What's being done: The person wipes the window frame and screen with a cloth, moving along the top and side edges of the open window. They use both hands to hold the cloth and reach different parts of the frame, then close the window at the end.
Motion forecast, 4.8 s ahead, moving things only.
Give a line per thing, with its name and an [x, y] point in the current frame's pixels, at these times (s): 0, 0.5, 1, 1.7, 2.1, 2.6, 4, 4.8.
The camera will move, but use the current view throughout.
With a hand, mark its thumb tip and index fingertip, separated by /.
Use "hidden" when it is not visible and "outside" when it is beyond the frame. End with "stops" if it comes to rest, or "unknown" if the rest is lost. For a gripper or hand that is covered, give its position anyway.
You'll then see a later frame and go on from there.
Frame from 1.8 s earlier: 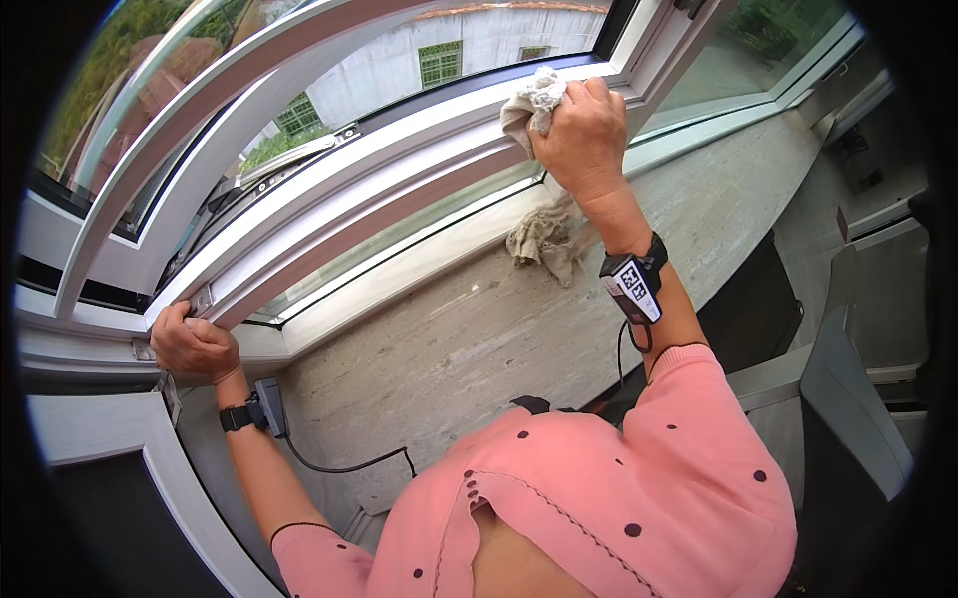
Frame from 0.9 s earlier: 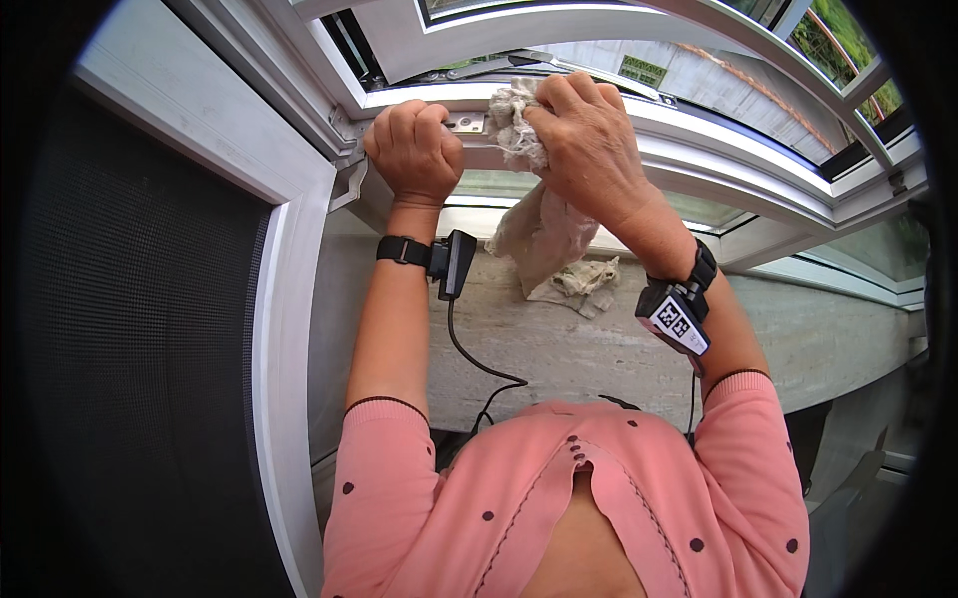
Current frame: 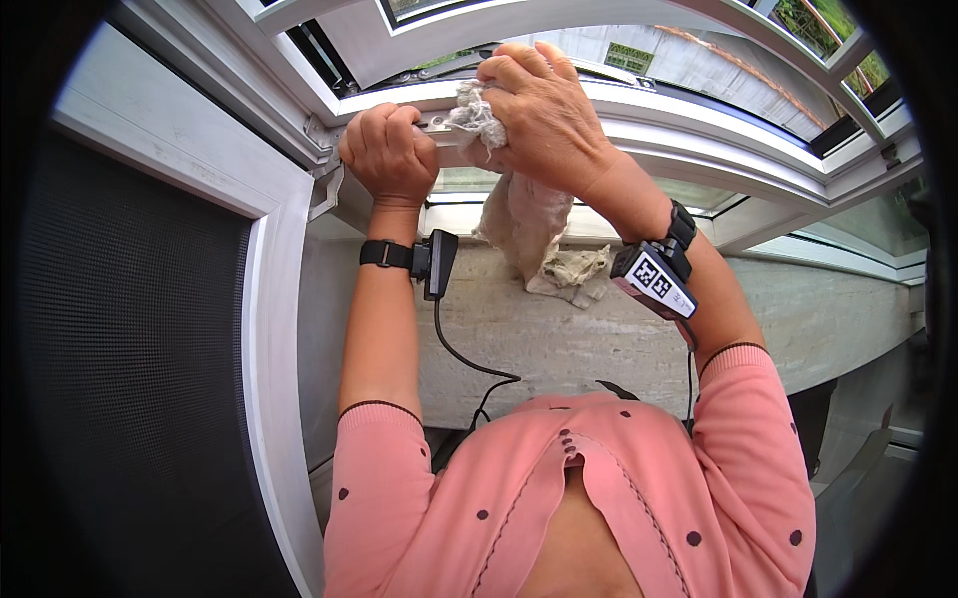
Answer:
dirty off-white cleaning cloth: [516, 187] [398, 94] [507, 117] [348, 123] [628, 174] [466, 123] [618, 186] [480, 145]
left hand: [415, 127]/[416, 114] [415, 119]/[404, 119] [421, 134]/[420, 120] [438, 135]/[407, 115] [425, 137]/[413, 123] [407, 81]/[398, 99] [398, 93]/[394, 109] [398, 95]/[393, 114]
right hand: [480, 140]/[489, 101] [410, 100]/[409, 91] [448, 73]/[450, 44] [351, 123]/[348, 110] [649, 113]/[645, 87] [459, 141]/[458, 118] [649, 153]/[656, 122] [485, 157]/[470, 124]

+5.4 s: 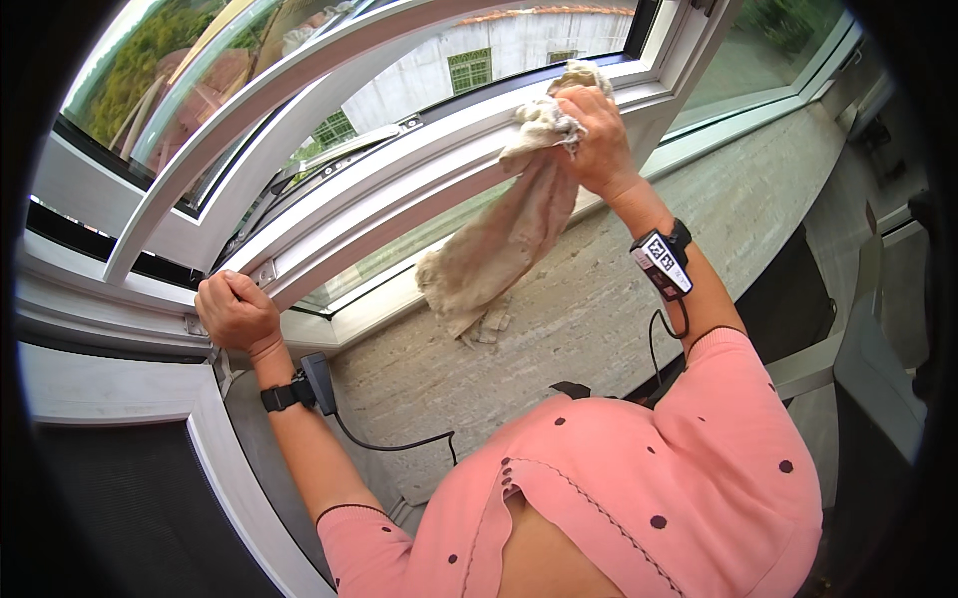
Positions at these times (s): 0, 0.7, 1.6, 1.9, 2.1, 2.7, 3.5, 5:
dirty off-white cleaning cloth: [527, 202] [491, 197] [565, 99] [598, 148] [610, 156] [487, 166] [329, 264] [325, 298]
left hand: [226, 268]/[232, 283] [222, 273]/[225, 283] [225, 276]/[231, 286] [226, 275]/[231, 288] [227, 276]/[233, 288] [240, 266]/[245, 280] [249, 262]/[249, 276] [249, 260]/[249, 274]
right hand: [540, 135]/[547, 107] [509, 150]/[503, 133] [463, 100]/[478, 93] [591, 57]/[602, 54] [601, 57]/[608, 57] [415, 88]/[418, 87] [372, 283]/[310, 263] [322, 272]/[287, 260]

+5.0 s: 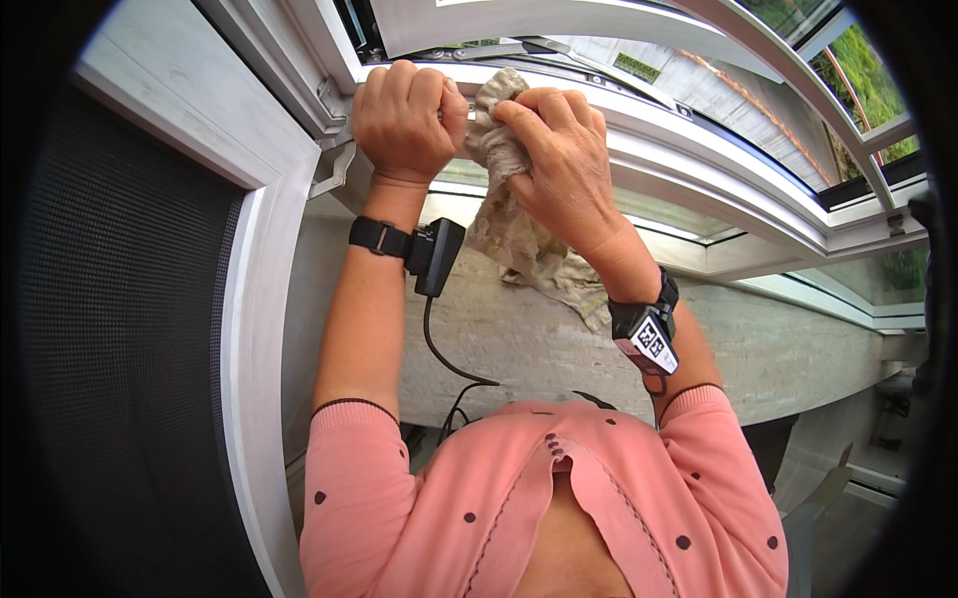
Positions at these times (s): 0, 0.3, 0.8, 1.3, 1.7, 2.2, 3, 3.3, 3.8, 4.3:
dirty off-white cleaning cloth: [501, 179] [525, 182] [522, 183] [520, 189] [511, 189] [507, 208] [510, 202] [504, 203] [518, 211] [513, 213]
right hand: [513, 154]/[499, 115] [554, 144]/[545, 118] [544, 153]/[531, 119] [546, 174]/[521, 111] [525, 154]/[507, 114] [519, 147]/[504, 108] [525, 146]/[514, 118] [514, 152]/[500, 115] [522, 151]/[509, 116] [515, 150]/[502, 113]

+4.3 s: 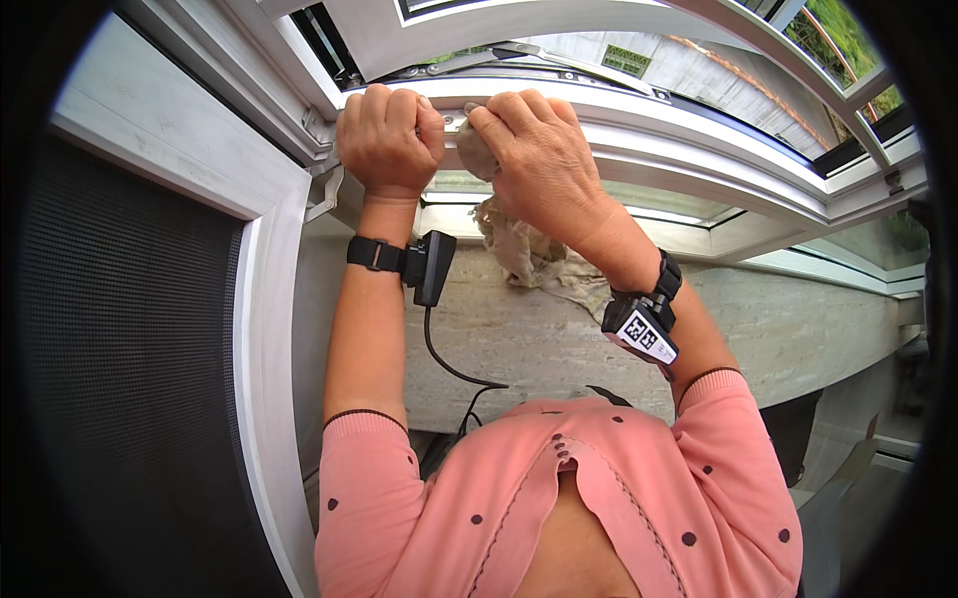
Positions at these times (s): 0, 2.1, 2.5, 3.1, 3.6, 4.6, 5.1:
dirty off-white cleaning cloth: [501, 217] [479, 185] [495, 198] [488, 197] [521, 195] [509, 188] [512, 189]
right hand: [497, 156]/[479, 121] [489, 124]/[481, 118] [493, 126]/[491, 119] [490, 130]/[488, 120] [519, 119]/[519, 112] [508, 97]/[512, 97] [522, 102]/[524, 99]

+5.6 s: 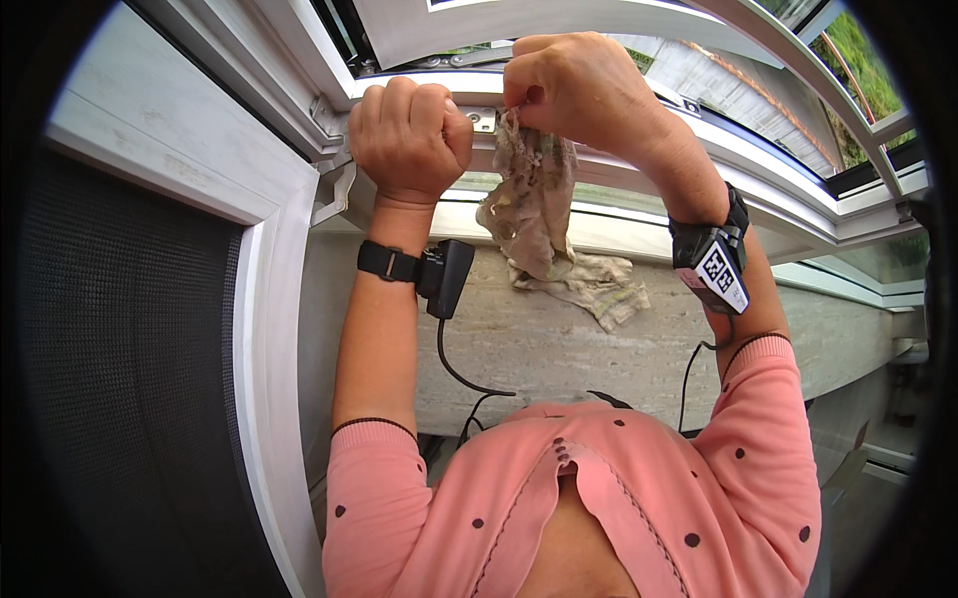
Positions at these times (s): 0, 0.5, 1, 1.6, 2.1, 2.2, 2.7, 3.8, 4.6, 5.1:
dirty off-white cleaning cloth: [530, 194] [527, 196] [529, 204] [521, 205] [519, 201] [522, 202] [528, 203] [525, 201] [535, 226] [608, 223]
right hand: [520, 106]/[519, 98] [512, 113]/[523, 106] [520, 139]/[521, 128] [528, 142]/[515, 119] [517, 115]/[507, 107] [523, 122]/[512, 113] [509, 113]/[501, 104] [521, 125]/[517, 118] [504, 109]/[502, 103] [668, 140]/[675, 141]

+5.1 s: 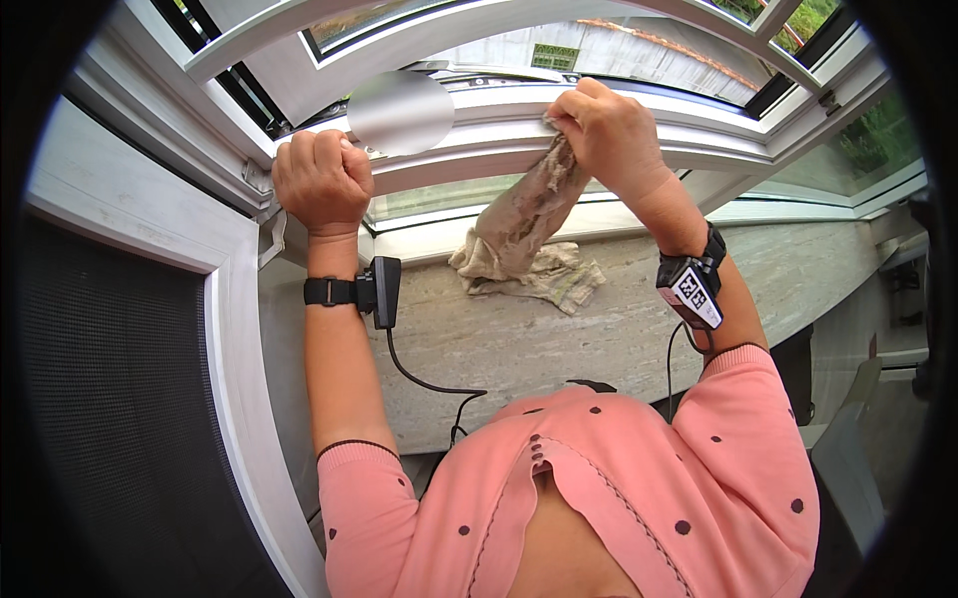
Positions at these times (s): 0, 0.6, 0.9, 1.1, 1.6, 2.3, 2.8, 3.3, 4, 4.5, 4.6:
dirty off-white cleaning cloth: [524, 209] [559, 226] [419, 225] [535, 200] [712, 205] [655, 146] [700, 149] [725, 194] [735, 199] [726, 205] [714, 213]
left hand: [340, 144]/[339, 147] [336, 141]/[336, 146] [328, 147]/[326, 148] [322, 150]/[321, 150] [314, 151]/[314, 150] [308, 152]/[305, 151] [305, 154]/[299, 151] [297, 159]/[291, 154] [295, 164]/[290, 161] [306, 157]/[303, 155] [310, 155]/[308, 153]
right hand: [559, 116]/[566, 116] [526, 124]/[527, 130] [416, 143]/[417, 139] [589, 121]/[592, 121] [745, 134]/[749, 134] [634, 162]/[640, 150] [685, 156]/[691, 151] [754, 167]/[763, 155] [767, 151]/[769, 148] [741, 137]/[737, 128] [708, 138]/[704, 128]

